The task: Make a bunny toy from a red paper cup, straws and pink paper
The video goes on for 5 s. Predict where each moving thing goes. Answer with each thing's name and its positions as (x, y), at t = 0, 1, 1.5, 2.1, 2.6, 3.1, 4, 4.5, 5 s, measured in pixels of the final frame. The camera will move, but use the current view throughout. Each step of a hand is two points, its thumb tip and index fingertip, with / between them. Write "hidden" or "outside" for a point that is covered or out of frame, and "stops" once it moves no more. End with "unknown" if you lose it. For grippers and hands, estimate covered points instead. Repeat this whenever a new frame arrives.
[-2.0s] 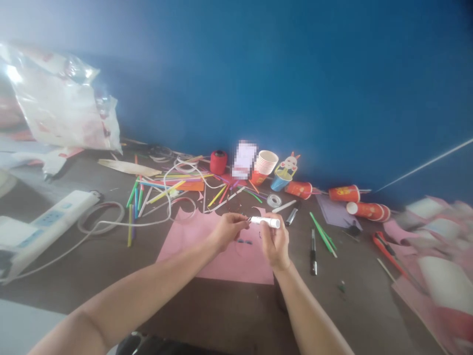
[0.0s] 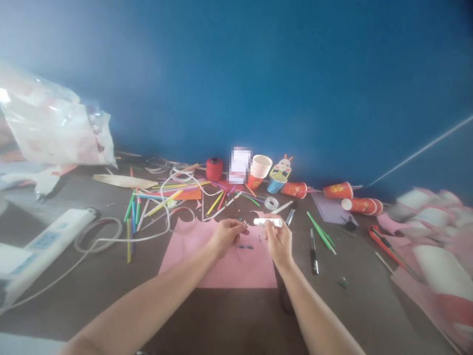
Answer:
white glue stick: (268, 223) (261, 225) (269, 220) (263, 224) (260, 225) (258, 224) (263, 221) (266, 224) (262, 222)
right hand: (266, 222)/(263, 219) (258, 224)/(256, 224) (265, 220)/(262, 219) (259, 223)/(258, 221) (256, 224)/(255, 222) (255, 224)/(255, 221) (260, 220)/(258, 219) stops

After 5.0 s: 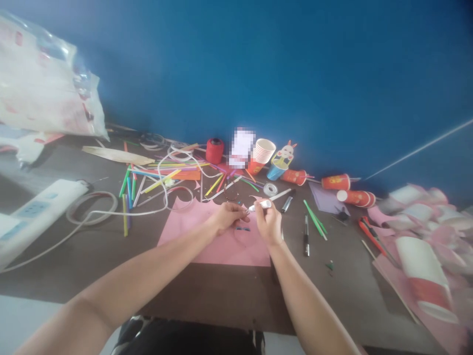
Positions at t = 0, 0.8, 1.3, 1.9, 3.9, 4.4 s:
white glue stick: (261, 205) (237, 226) (238, 221) (239, 220) (278, 208) (278, 208)
pink paper bunny face: (242, 231) hidden hidden hidden (255, 216) (256, 217)
small pink paper bunny ear: (247, 210) (234, 199) (231, 197) (239, 198) (244, 209) (246, 210)
left hand: (251, 213)/(247, 216) (237, 199)/(237, 200) (235, 196)/(234, 201) (242, 200)/(239, 203) (248, 213)/(245, 214) (248, 216)/(245, 216)
right hand: (260, 204)/(258, 203) (235, 229)/(229, 219) (238, 224)/(233, 215) (237, 222)/(234, 214) (257, 216)/(256, 219) (255, 214)/(253, 215)

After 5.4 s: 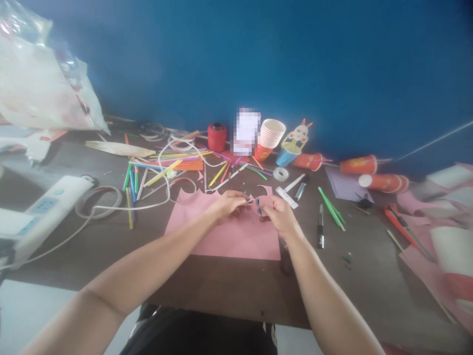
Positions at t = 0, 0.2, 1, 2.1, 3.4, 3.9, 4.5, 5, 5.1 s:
left hand: (248, 203)/(251, 204) (248, 201)/(250, 204) (254, 206)/(250, 207) (255, 205)/(249, 207) (248, 214)/(253, 217) (255, 209)/(255, 206) (254, 200)/(252, 203) stops

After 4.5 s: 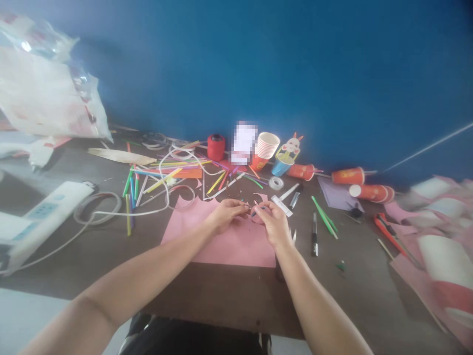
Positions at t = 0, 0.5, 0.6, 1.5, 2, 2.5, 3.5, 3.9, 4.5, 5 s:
small pink paper bunny ear: (250, 208) (249, 208) (249, 208) (243, 207) (245, 207) (245, 205) (247, 201) (246, 200) (247, 201) (244, 195)
left hand: (251, 208)/(249, 211) (252, 209)/(250, 211) (253, 210)/(251, 212) (245, 213)/(245, 214) (251, 213)/(247, 212) (251, 210)/(246, 207) (249, 213)/(246, 213) (249, 213)/(243, 213) (250, 215)/(243, 218) (251, 212)/(247, 210)
right hand: (256, 206)/(257, 209) (255, 206)/(257, 209) (255, 206)/(256, 208) (248, 214)/(247, 212) (251, 210)/(253, 216) (253, 208)/(252, 214) (260, 202)/(255, 208) (262, 200)/(253, 208) (259, 203)/(252, 205) (268, 198)/(258, 200)

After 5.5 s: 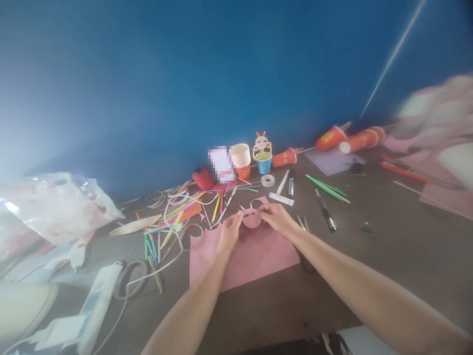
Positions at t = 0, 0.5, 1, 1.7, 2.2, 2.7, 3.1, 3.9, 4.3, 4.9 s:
small pink paper bunny ear: (243, 209) (248, 215) stops
left hand: (242, 211)/(250, 216) (250, 217)/(252, 221) (250, 217)/(249, 224) (235, 214)/(230, 207) (239, 215)/(241, 214) (264, 243)/(271, 252) (256, 289)/(263, 269) (225, 294)/(235, 275) (226, 292)/(235, 272) (244, 267)/(245, 244)
right hand: (257, 213)/(257, 217) (255, 212)/(254, 217) (253, 214)/(254, 219) (260, 208)/(259, 202) (272, 198)/(268, 209) (251, 246)/(242, 229) (281, 192)/(273, 196) (327, 254)/(313, 245) (288, 243)/(281, 218) (272, 265)/(262, 249)

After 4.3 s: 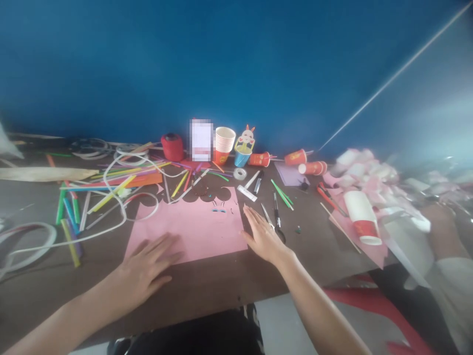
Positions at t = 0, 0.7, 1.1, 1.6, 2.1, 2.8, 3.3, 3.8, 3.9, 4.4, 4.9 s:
left hand: (169, 273)/(185, 254) (198, 250)/(204, 228) (194, 250)/(205, 228) (191, 249)/(202, 224) (191, 249)/(202, 229) (192, 248)/(192, 240) (188, 238)/(180, 247) (189, 237)/(184, 244) (189, 238)/(185, 246) (189, 241)/(180, 251) (185, 235)/(177, 249)
right hand: (244, 233)/(244, 211) (227, 250)/(220, 235) (222, 241)/(216, 227) (213, 250)/(208, 242) (225, 238)/(221, 233) (210, 246)/(209, 249) (208, 240)/(208, 236) (207, 247)/(206, 235) (208, 246)/(205, 234) (211, 240)/(208, 245) (234, 167)/(229, 161)

